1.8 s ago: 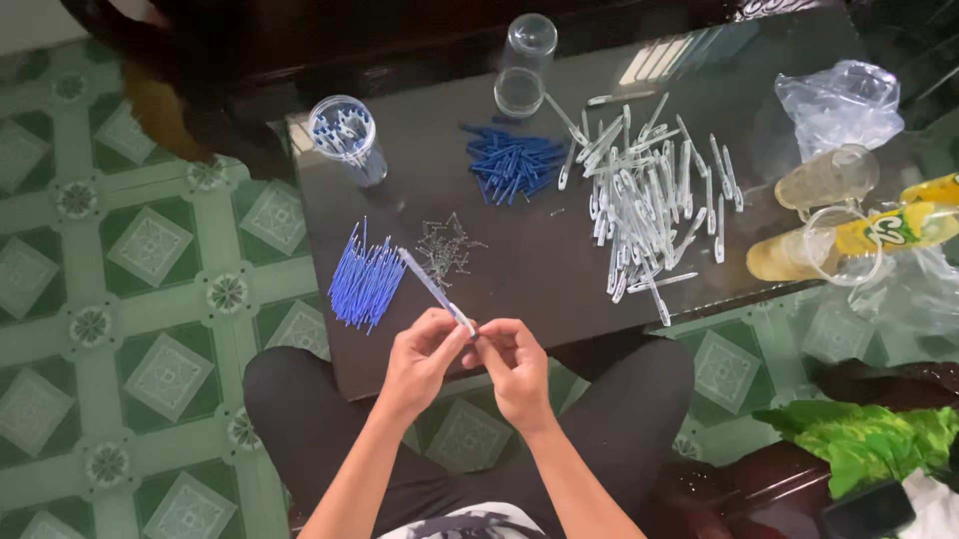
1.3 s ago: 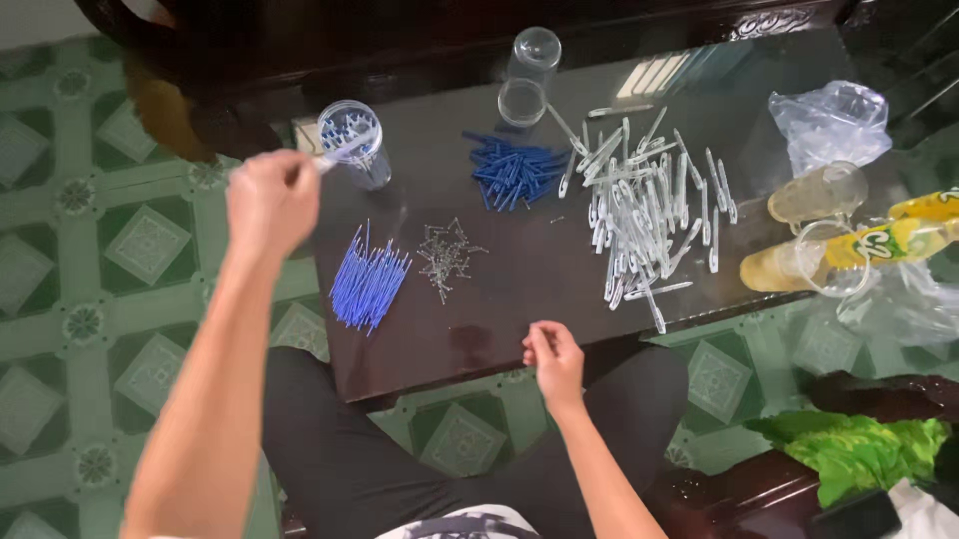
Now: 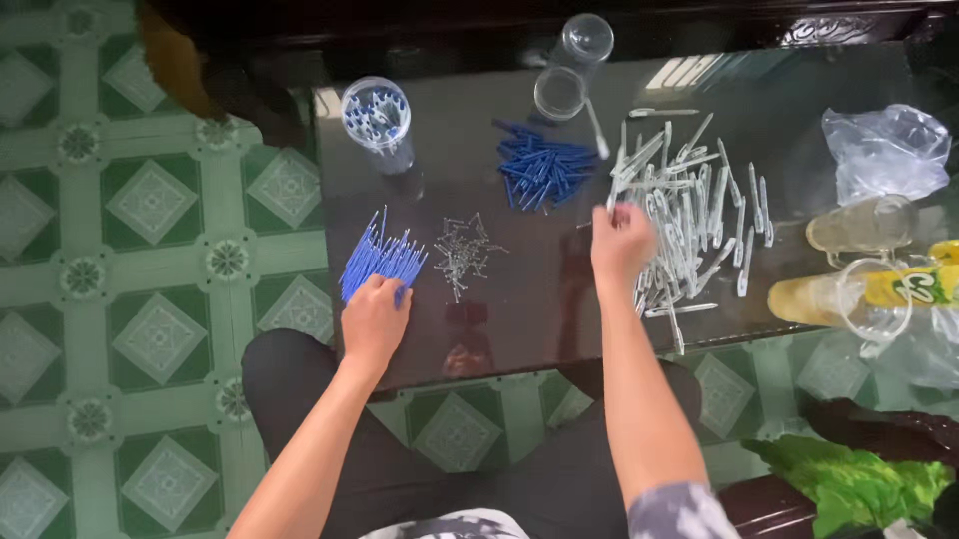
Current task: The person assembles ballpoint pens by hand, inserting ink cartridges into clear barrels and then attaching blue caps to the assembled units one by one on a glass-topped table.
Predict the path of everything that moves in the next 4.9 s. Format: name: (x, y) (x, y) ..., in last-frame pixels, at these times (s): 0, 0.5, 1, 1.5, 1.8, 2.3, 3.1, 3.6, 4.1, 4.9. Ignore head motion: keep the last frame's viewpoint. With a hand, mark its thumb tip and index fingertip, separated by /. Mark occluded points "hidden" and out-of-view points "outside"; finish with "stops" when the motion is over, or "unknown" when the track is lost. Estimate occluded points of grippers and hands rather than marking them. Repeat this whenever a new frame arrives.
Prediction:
clear pen barrel: (614, 192) (527, 325) (534, 317) (470, 277) (470, 267) (517, 307) (521, 305) (498, 317) (529, 327) (516, 329)
blue ink cartridge: hidden hidden hidden (423, 278) (420, 309) (453, 329) (454, 330) (457, 348) (460, 367) (472, 370)
small metal spring: hidden hidden hidden hidden hidden (481, 309) (480, 310) (463, 339) (475, 360) hidden
left hand: (407, 294)/(400, 291) (404, 284)/(399, 288) (405, 278)/(399, 285) (420, 298)/(422, 294) (425, 328)/(428, 325) (439, 347)/(443, 340) (440, 348)/(443, 342) (450, 361)/(458, 347) (462, 373)/(469, 365) (475, 372)/(478, 366)
right hand: (605, 213)/(609, 215) (517, 355)/(517, 338) (518, 337)/(510, 336) (464, 294)/(466, 283) (458, 280)/(461, 278) (487, 312)/(486, 297) (486, 309)/(488, 299) (468, 334)/(470, 327) (533, 322)/(527, 314) (519, 322)/(521, 314)

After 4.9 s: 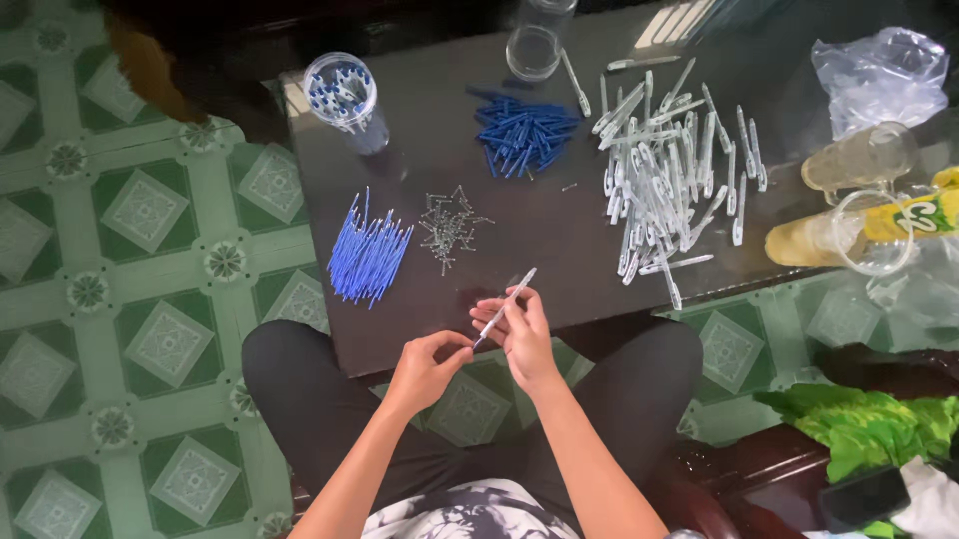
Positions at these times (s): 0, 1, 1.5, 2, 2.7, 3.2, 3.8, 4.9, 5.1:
clear pen barrel: (505, 305) (461, 315) (392, 295) (360, 282) (324, 281) (337, 283) (401, 305) (429, 305) (428, 307)
blue ink cartridge: (466, 350) (465, 375) (426, 337) (414, 312) (413, 313) (421, 319) (427, 321) hidden hidden
blue pen cap: hidden hidden (533, 168) (479, 246) (450, 329) (459, 338) (462, 342) (477, 338) (482, 340)
left hand: (469, 352)/(472, 346) (471, 358)/(467, 346) (422, 321)/(425, 316) (401, 299)/(400, 292) (376, 298)/(376, 289) (395, 303)/(394, 295) (453, 329)/(450, 331) (439, 312)/(442, 294) (432, 313)/(440, 300)
right hand: (510, 299)/(512, 291) (451, 319)/(462, 317) (522, 157)/(523, 171) (477, 259)/(476, 268) (458, 338)/(458, 332) (466, 345)/(464, 338) (465, 353)/(471, 342) (482, 343)/(480, 345) (484, 342)/(479, 347)

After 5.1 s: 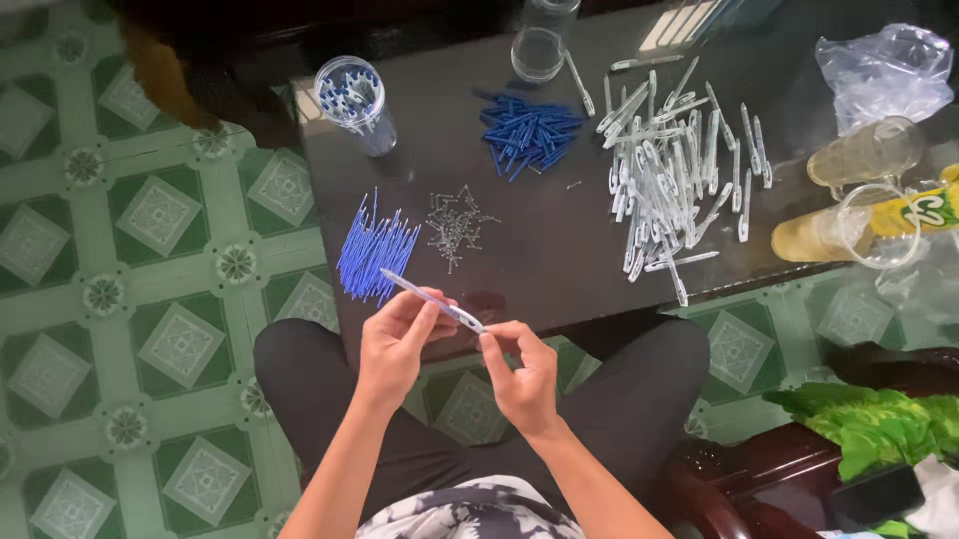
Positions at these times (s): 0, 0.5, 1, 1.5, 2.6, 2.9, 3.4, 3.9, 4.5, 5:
clear pen barrel: (432, 299) (430, 302) (430, 305) (432, 306) (357, 188) (309, 86) hidden hidden hidden hidden
clear pen barrel: (676, 279) (676, 279) (676, 279) (676, 279) (676, 279) (676, 279) (676, 279) (676, 279) (527, 320) (516, 255)
left hand: (435, 304)/(443, 293) (433, 306)/(441, 296) (432, 311)/(442, 299) (438, 314)/(449, 302) (357, 229)/(366, 212) (295, 81)/(297, 82) (400, 227)/(391, 220) (402, 275)/(396, 273) (410, 268)/(409, 272) (440, 307)/(439, 297)
right hand: (486, 334)/(482, 338) (490, 334)/(487, 337) (497, 337)/(487, 348) (495, 339)/(478, 356) (481, 331)/(479, 328) (523, 353)/(520, 351) (628, 206)/(634, 207) (631, 202)/(637, 199) (528, 320)/(523, 318) (508, 263)/(508, 255)

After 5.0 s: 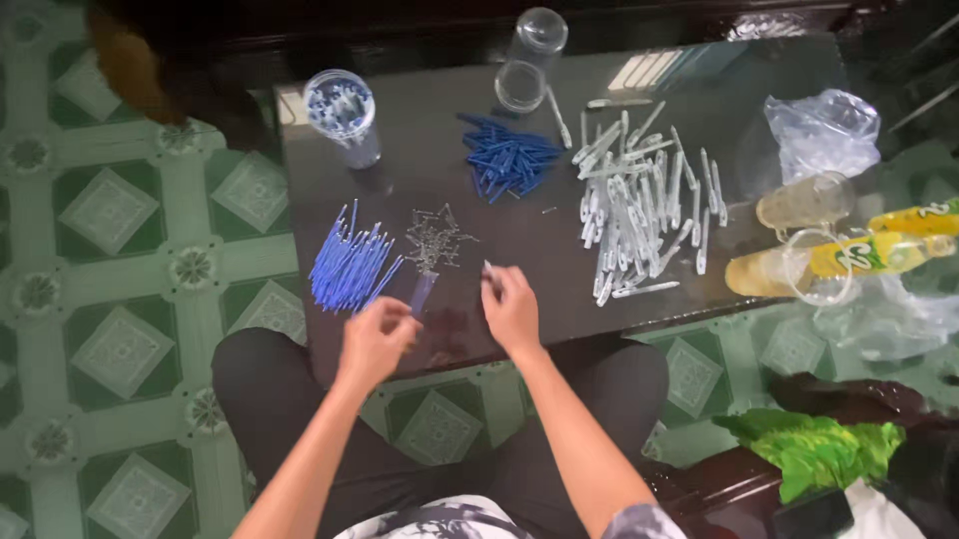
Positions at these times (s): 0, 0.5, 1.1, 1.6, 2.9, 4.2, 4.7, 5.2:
clear pen barrel: (493, 279) (494, 243) (516, 248) (510, 258) (479, 311) (482, 323) (455, 334) (391, 326)
blue ink cartridge: (421, 295) (411, 313) (409, 313) (419, 318) (431, 332) (448, 369) (439, 374) (416, 362)
small metal spring: hidden (474, 242) (490, 241) (483, 259) (446, 314) hidden hidden hidden
left hand: (415, 327)/(414, 316) (411, 335)/(416, 324) (408, 337)/(412, 326) (414, 341)/(419, 331) (423, 352)/(427, 340) (440, 379)/(446, 367) (444, 378)/(442, 365) (417, 353)/(417, 343)
right hand: (485, 285)/(485, 277) (480, 249)/(482, 247) (489, 252)/(495, 233) (489, 261)/(481, 252) (455, 305)/(454, 302) (497, 305)/(489, 300) (461, 321)/(457, 318) (479, 233)/(472, 224)

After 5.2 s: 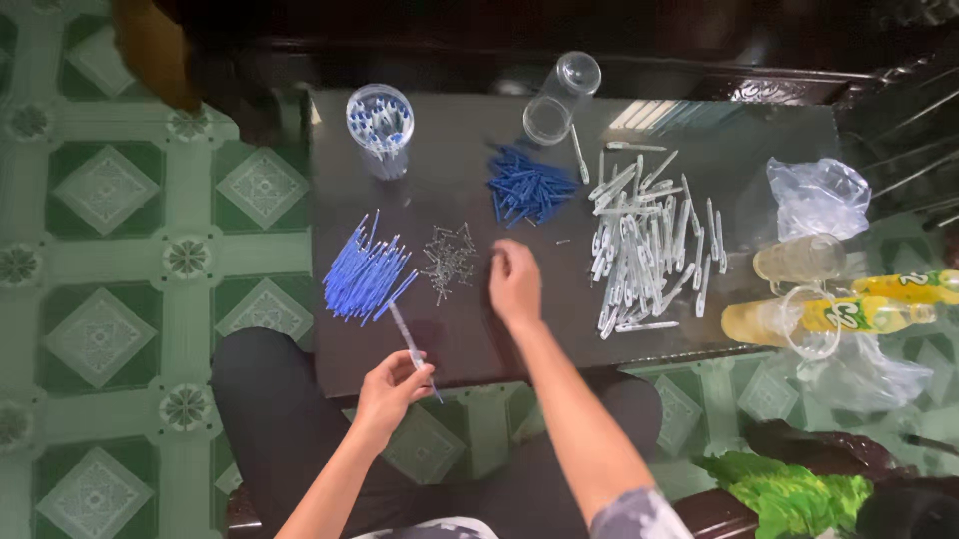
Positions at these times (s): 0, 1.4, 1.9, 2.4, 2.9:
clear pen barrel: (408, 338) (384, 325) (384, 323) (384, 321) (411, 339)
blue ink cartridge: (427, 376) (420, 362) (420, 360) (420, 358) (422, 351)
left hand: (430, 367)/(429, 357) (417, 352)/(414, 343) (416, 351)/(414, 341) (416, 349)/(414, 339) (441, 366)/(440, 359)
right hand: (500, 255)/(492, 245) (450, 393)/(446, 389) (449, 388)/(445, 384) (449, 388)/(444, 386) (443, 380)/(442, 374)

